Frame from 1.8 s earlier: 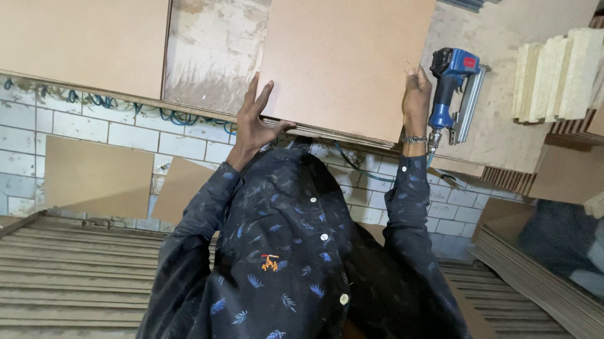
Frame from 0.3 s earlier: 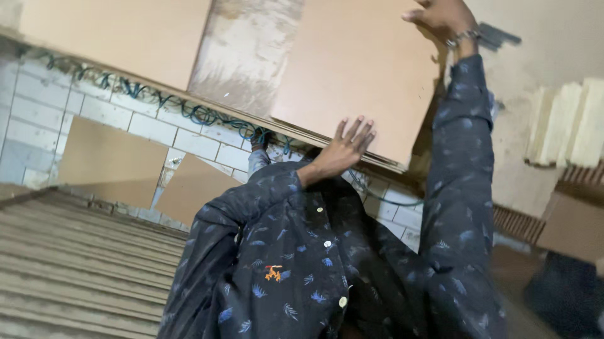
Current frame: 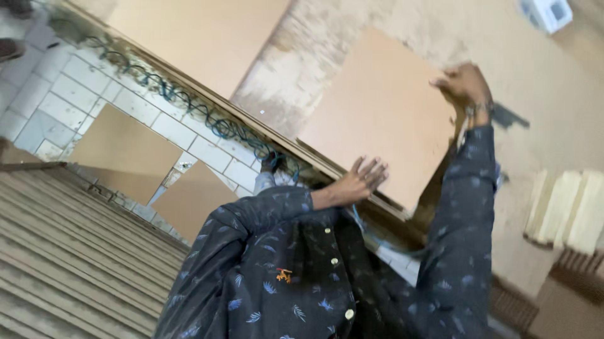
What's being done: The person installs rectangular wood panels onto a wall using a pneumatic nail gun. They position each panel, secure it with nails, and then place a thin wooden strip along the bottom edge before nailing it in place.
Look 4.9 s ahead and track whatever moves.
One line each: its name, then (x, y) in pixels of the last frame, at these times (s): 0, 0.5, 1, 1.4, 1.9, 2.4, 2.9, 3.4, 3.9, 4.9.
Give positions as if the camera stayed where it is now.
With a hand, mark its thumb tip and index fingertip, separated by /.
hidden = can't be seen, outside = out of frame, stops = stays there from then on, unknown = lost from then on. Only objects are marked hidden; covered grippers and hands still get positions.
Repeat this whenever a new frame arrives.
square brown wood panel: (379, 121) (391, 114) (391, 114) (391, 114) (393, 123) (384, 130) (378, 133) (372, 134) stops
pale wooden strip: hidden hidden (597, 188) outside (340, 177) (351, 192) (349, 195) (346, 195) (346, 192) (350, 192)
left hand: (371, 187)/(389, 172) (343, 151)/(353, 128) (320, 142)/(330, 115) (320, 147)/(327, 119) (318, 152)/(326, 125) (316, 182)/(333, 163) (315, 181)/(333, 170) (312, 176)/(330, 170) (310, 169)/(334, 166) (305, 173)/(328, 164)
right hand: (425, 81)/(437, 80) (583, 121)/outside (577, 202)/(600, 204) (598, 184)/outside (358, 197)/(354, 186) (372, 217)/(376, 211) (379, 210)/(384, 213) (378, 210)/(384, 206) (376, 206)/(392, 203) (415, 212)/(413, 211)

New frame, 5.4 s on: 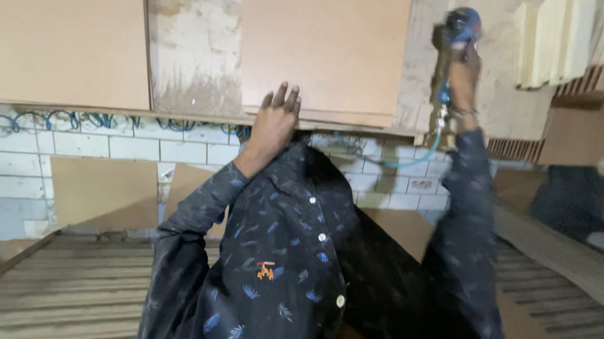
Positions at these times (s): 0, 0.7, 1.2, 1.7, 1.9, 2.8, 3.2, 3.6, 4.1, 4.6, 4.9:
blue pneumatic nail gun: (461, 42) (359, 103) (363, 103) (457, 56) (470, 63) stops
square brown wood panel: (324, 45) (333, 47) (335, 45) (326, 19) (364, 30) (335, 31) (336, 42) (329, 48) (320, 39) (318, 45) (332, 49)
pale wooden strip: hidden hidden hidden hidden hidden (581, 32) (581, 32) (581, 32) (581, 32) (591, 29) (334, 159)
left hand: (288, 118)/(296, 97) (307, 121)/(307, 101) (293, 109)/(308, 92) (365, 125)/(346, 91) (348, 113)/(339, 90) (269, 84)/(248, 42) (284, 118)/(266, 69) (279, 121)/(262, 75) (264, 126)/(252, 79) (262, 124)/(246, 77) (275, 124)/(256, 72)
right hand: (461, 35)/(458, 41) (392, 109)/(394, 132) (399, 104)/(400, 126) (463, 54)/(467, 59) (431, 65)/(445, 56) (392, 52)/(399, 33) (395, 54)/(400, 38) (391, 58)/(400, 40) (417, 60)/(428, 40) (582, 49)/outside (374, 154)/(378, 145)

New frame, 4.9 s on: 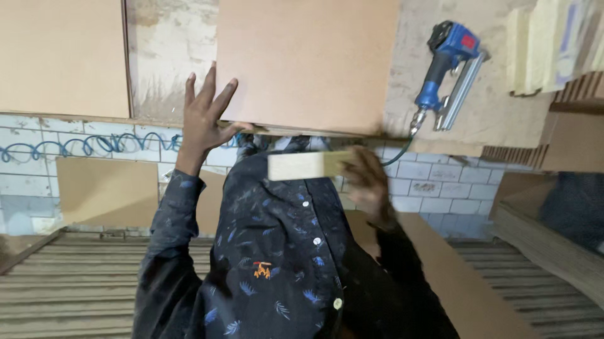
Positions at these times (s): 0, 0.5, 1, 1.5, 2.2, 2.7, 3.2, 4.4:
blue pneumatic nail gun: (451, 69) (451, 69) (451, 69) (451, 69) (447, 60) (390, 116) (353, 123) (435, 53)
square brown wood panel: (306, 57) (304, 67) (307, 63) (304, 68) (299, 62) (313, 80) (322, 79) (319, 28)
pale wooden strip: (308, 165) (286, 132) (297, 129) hidden hidden hidden hidden hidden
left hand: (255, 129)/(234, 79) (253, 126)/(236, 79) (270, 131)/(273, 96) (256, 125)/(269, 99) (254, 120)/(264, 91) (279, 118)/(281, 94) (297, 122)/(296, 96) (256, 2)/outside
right hand: (358, 159)/(361, 150) (325, 145)/(322, 141) (350, 140)/(351, 136) (343, 136)/(351, 139) (416, 63)/(467, 46) (433, 111)/(404, 130) (383, 128)/(382, 150) (388, 84)/(397, 80)

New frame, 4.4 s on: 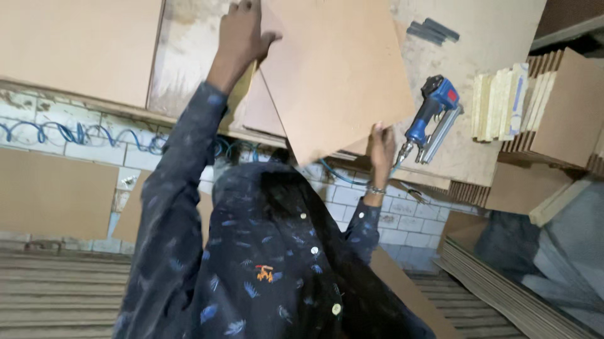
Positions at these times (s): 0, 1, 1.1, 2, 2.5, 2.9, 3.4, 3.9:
square brown wood panel: (332, 66) (354, 74) (355, 74) (357, 72) (356, 79) (353, 82) (352, 73) (350, 75)
left hand: (283, 33)/(259, 4) (296, 74)/(289, 48) (293, 76)/(290, 50) (285, 68)/(296, 42) (274, 67)/(291, 42) (270, 68)/(287, 40) (276, 75)/(281, 54) (275, 78)/(279, 52)
right hand: (382, 123)/(387, 121) (413, 76)/(412, 75) (415, 77)/(412, 73) (417, 74)/(416, 74) (417, 79)/(415, 79) (414, 75)/(412, 74) (416, 90)/(404, 93) (411, 92)/(409, 87)

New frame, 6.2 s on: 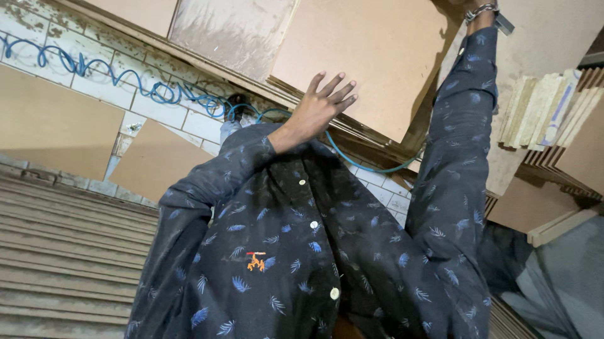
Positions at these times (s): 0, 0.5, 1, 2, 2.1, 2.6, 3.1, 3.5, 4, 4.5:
blue pneumatic nail gun: (476, 105) (476, 105) (476, 105) (476, 105) (476, 105) (476, 105) (476, 105) (476, 105) (485, 125) (389, 129)
square brown wood panel: (363, 55) (361, 51) (357, 36) (355, 57) (354, 58) (351, 65) (352, 64) (350, 61) (361, 51) (365, 64)
pale wooden strip with purple marking: (561, 107) (561, 107) (561, 107) (328, 121) (327, 117) (337, 122) (333, 123) hidden hidden hidden
left hand: (332, 110)/(355, 96) (327, 108)/(358, 90) (304, 112)/(327, 88) (291, 90)/(318, 73) (297, 96)/(320, 75) (289, 107)/(315, 92) (282, 112)/(312, 96) (289, 115)/(310, 95) (309, 109)/(319, 92) (327, 118)/(327, 95)

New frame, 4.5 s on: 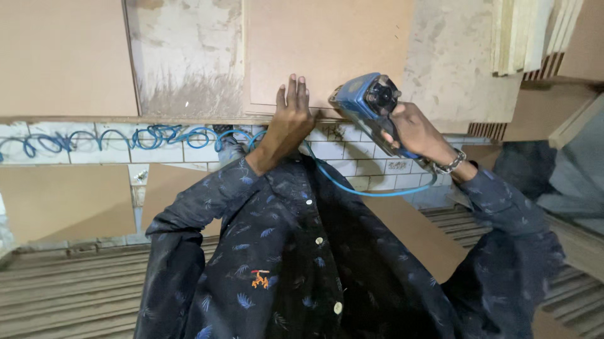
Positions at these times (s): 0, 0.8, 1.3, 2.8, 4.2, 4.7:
blue pneumatic nail gun: (373, 108) (364, 106) (439, 49) (434, 59) stops
square brown wood panel: (328, 45) (325, 54) (328, 29) (326, 34) (367, 34) (367, 34)
pale wooden strip: hidden hidden hidden (531, 23) (509, 20) (501, 36)
left hand: (311, 111)/(302, 90) (300, 114)/(295, 97) (260, 62)/(253, 42) (227, 50)/(233, 20) outside (256, 116)/(264, 78)
right hand: (391, 115)/(393, 137) (380, 103)/(385, 128) (431, 49)/(438, 59) (386, 59)/(393, 37) (508, 41)/(543, 29) (503, 79)/(522, 58)

